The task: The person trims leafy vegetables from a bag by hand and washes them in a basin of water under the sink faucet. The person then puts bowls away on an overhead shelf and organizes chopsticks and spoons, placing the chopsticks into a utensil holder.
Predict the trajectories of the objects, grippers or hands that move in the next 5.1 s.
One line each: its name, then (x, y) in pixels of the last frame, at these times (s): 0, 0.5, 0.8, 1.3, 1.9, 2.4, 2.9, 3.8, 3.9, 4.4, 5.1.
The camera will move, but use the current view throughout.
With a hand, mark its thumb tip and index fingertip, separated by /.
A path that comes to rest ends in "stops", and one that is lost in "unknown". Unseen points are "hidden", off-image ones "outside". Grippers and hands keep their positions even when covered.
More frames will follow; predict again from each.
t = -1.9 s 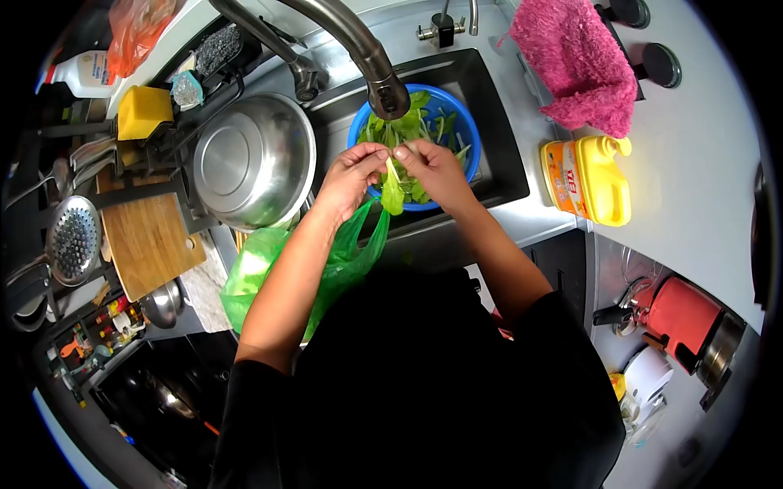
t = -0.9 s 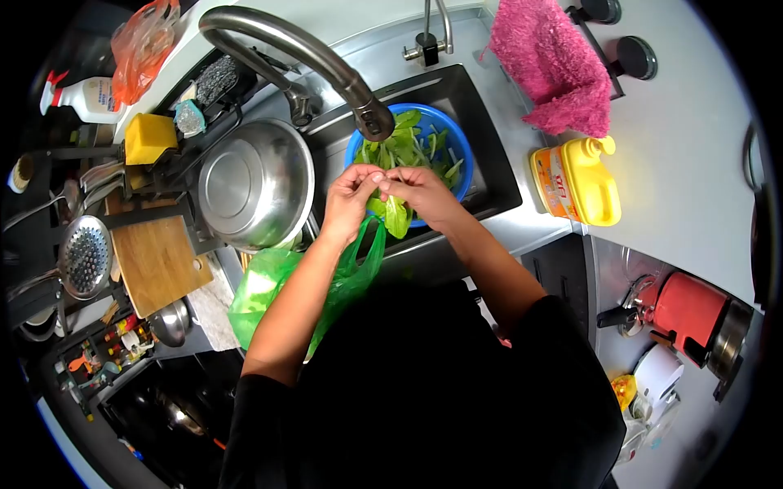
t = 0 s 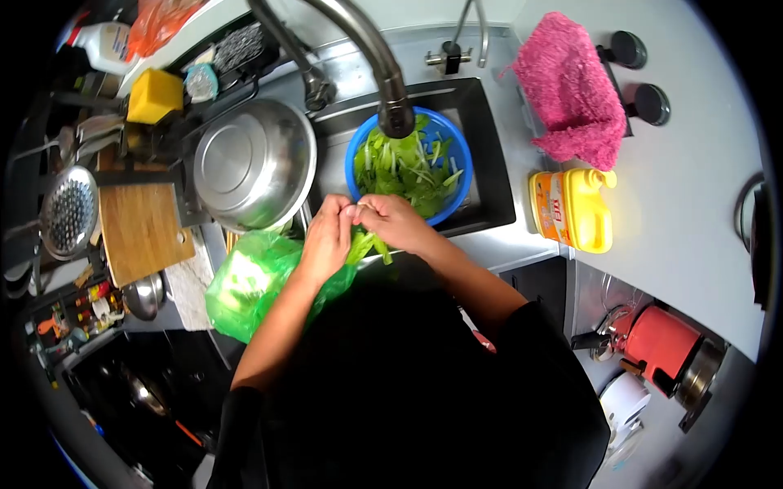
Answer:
green leafy vegetable stalk: (366, 242) (400, 173) hidden hidden hidden hidden hidden hidden hidden hidden hidden
green plastic bag: (259, 284) (271, 288) (265, 295) (279, 298) (253, 328) (300, 412) outside (598, 403) stops
pile of trimmed leafy greens: (404, 167) (404, 167) (399, 170) (390, 177) (404, 183) stops
left hand: (350, 208)/(346, 207) (263, 317)/(253, 318) (283, 327)/(273, 325) (252, 316)/(235, 307) (167, 398)/(169, 394) (124, 439)/(111, 409) outside (353, 383)/(353, 382) (353, 385)/(353, 386) (311, 381)/(313, 377) (267, 379)/(262, 375)
right hand: (357, 211)/(358, 220) (398, 168)/(399, 161) (397, 175)/(398, 155) (388, 174)/(396, 154) (266, 302)/(256, 304) outside outside (645, 396)/(650, 387) (641, 399)/(645, 391) (656, 464)/(666, 454) (405, 368)/(417, 350)

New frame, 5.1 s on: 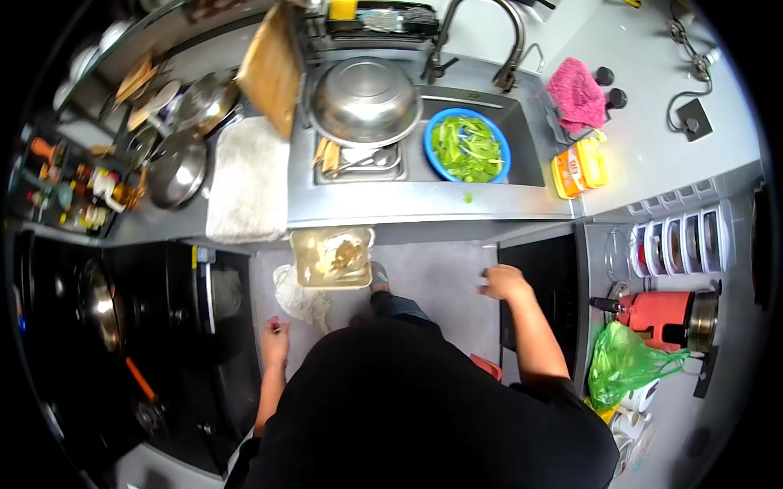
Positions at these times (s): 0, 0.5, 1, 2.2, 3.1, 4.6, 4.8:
large stainless steel basin: (365, 101) (365, 101) (365, 101) (365, 101) (365, 101) (256, 195) (252, 187)
left hand: (286, 322)/(277, 320) (387, 213)/(385, 211) (464, 159)/(449, 125) (458, 147)/(451, 140) (416, 129)/(419, 134) (224, 267)/(228, 252) (239, 244)/(242, 235)
right hand: (474, 285)/(481, 273) (471, 195)/(474, 186) (465, 151)/(471, 137) (472, 152)/(470, 137) (488, 127)/(488, 124) (462, 128)/(473, 109) (397, 117)/(404, 92)

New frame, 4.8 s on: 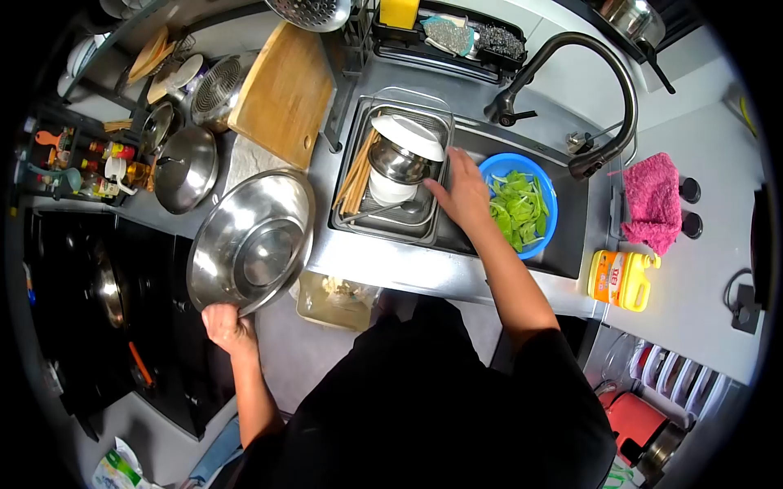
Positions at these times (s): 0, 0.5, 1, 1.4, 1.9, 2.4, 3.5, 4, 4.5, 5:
white plate: (409, 136) (414, 123) (300, 230) hidden hidden hidden hidden hidden hidden hidden
small stainless steel bowl: (399, 160) (399, 160) (399, 160) (399, 160) (399, 160) (400, 155) (419, 118) (48, 146) hidden hidden
left hand: (232, 312)/(234, 308) (238, 310)/(226, 286) (273, 273)/(252, 227) unknown
right hand: (437, 180)/(455, 151) (453, 140)/(450, 125) (364, 198)/(311, 151) (304, 225)/(294, 174) (410, 235)/(412, 224) (407, 186)/(428, 143) (450, 139)/(441, 96) (345, 212)/(344, 163) (403, 278)/(406, 274) (374, 254)/(378, 249)

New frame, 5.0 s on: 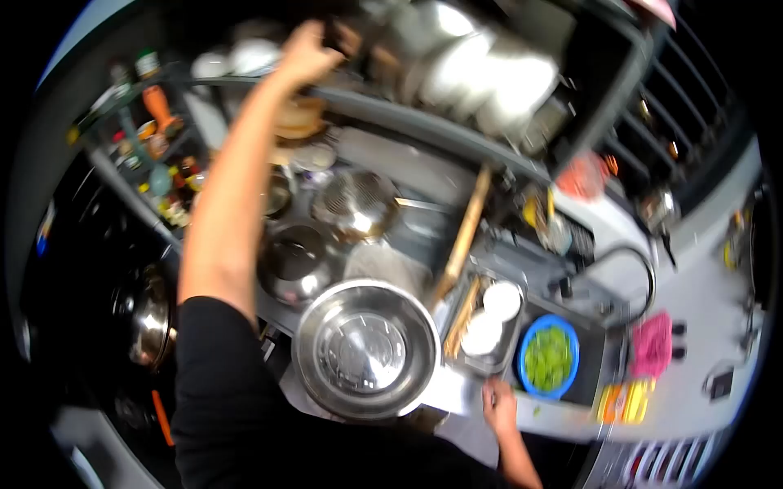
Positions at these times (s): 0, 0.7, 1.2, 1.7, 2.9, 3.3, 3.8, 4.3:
stack of white bowls: (482, 334) (482, 334) (483, 324) (492, 313) (437, 300) (212, 58) (221, 29) (271, 14)
left hand: (335, 53)/(329, 31) (492, 341)/(491, 332) (477, 332)/(477, 329) (488, 311)/(489, 317) (385, 356)/(400, 313) (197, 87)/(212, 62) (215, 43)/(219, 34) (255, 22)/(263, 14)
right hand: (487, 388)/(488, 384) (507, 307)/(511, 294) (489, 345)/(495, 307) (499, 326)/(508, 294) (400, 352)/(504, 310) (192, 62)/(210, 12) (203, 29)/outside (246, 10)/outside

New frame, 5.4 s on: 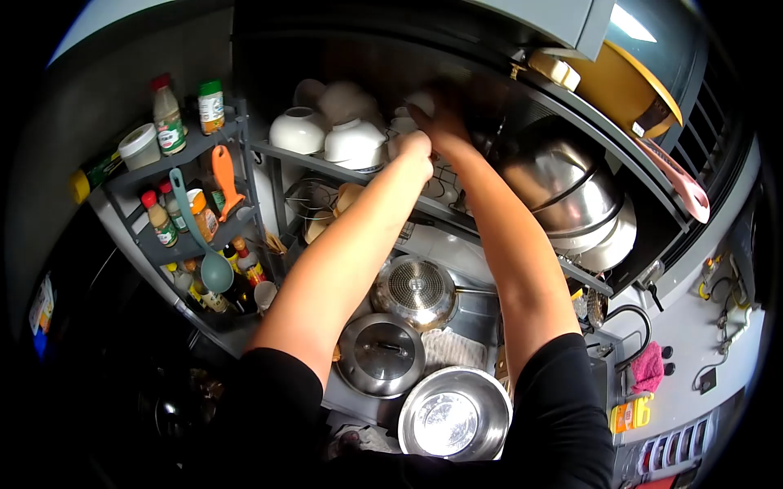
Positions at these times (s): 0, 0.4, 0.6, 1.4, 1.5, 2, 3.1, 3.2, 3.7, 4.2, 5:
bundle of wooden chopsticks: (501, 381) (501, 381) (501, 381) (501, 381) (501, 381) (501, 381) (528, 378) (530, 394) (529, 425) (537, 409) (501, 447)
long-handled steel ladle: hidden hidden hidden hidden hidden (531, 400) (553, 382) (565, 387) (571, 398) (580, 393) (542, 452)
steel spoons: (526, 352) (526, 352) (526, 352) (526, 352) (526, 352) (526, 352) (555, 367) (563, 370) (559, 381) (561, 387) hidden
left hand: (423, 132)/(420, 131) (422, 134)/(424, 152) (422, 147)/(421, 163) (419, 155)/(407, 161) (415, 151)/(399, 155) (540, 390)/(531, 388) (528, 395)/(523, 388) (536, 409)/(531, 401) (547, 434)/(546, 426) (556, 421)/(552, 418) (526, 462)/(522, 461)
right hand: (409, 108)/(428, 87) (409, 112)/(425, 89) (402, 117)/(411, 97) (398, 115)/(406, 115) (419, 171)/(427, 162) (534, 401)/(535, 410) (547, 382)/(542, 385) (553, 388)/(551, 390) (558, 405)/(556, 406) (565, 401)/(566, 400) (556, 439)/(554, 438)

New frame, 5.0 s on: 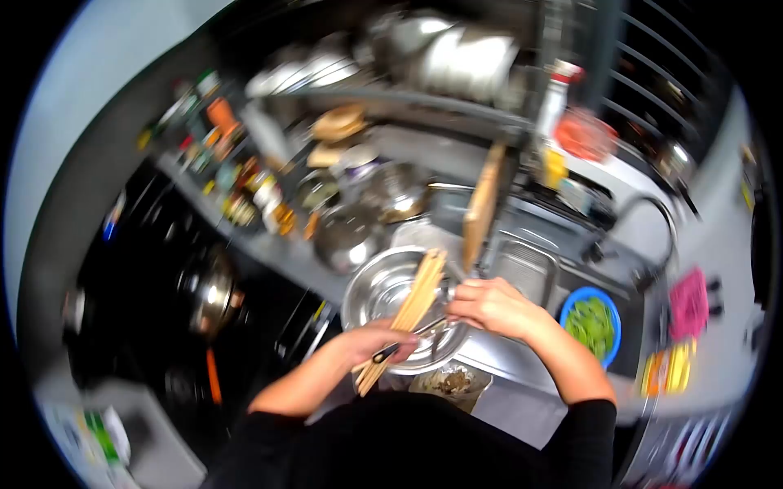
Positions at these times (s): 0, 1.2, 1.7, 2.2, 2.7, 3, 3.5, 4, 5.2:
bundle of wooden chopsticks: (406, 315) (390, 308) (389, 300) (398, 277) (375, 282) (342, 266) (270, 253) (284, 271) (283, 261)
long-handled steel ladle: (440, 328) (604, 60) (588, 57) hidden hidden hidden hidden hidden hidden
steel spoons: hidden (415, 263) (409, 250) (398, 246) (390, 244) (370, 236) (309, 131) hidden hidden
left hand: (418, 335)/(421, 337) (388, 313)/(399, 319) (387, 307)/(399, 312) (404, 281)/(420, 271) (386, 293)/(391, 291) (354, 276)/(360, 276) (284, 261)/(284, 261) (290, 281)/(293, 286) (293, 276)/(303, 271)
right hand: (467, 319)/(458, 312) (599, 51)/(592, 61) (582, 41)/(581, 53) (625, 79)/(618, 64) (394, 270)/(389, 271) (358, 256)/(358, 262) (292, 137)/(284, 147) (277, 145)/(284, 148) (281, 249)/(283, 250)

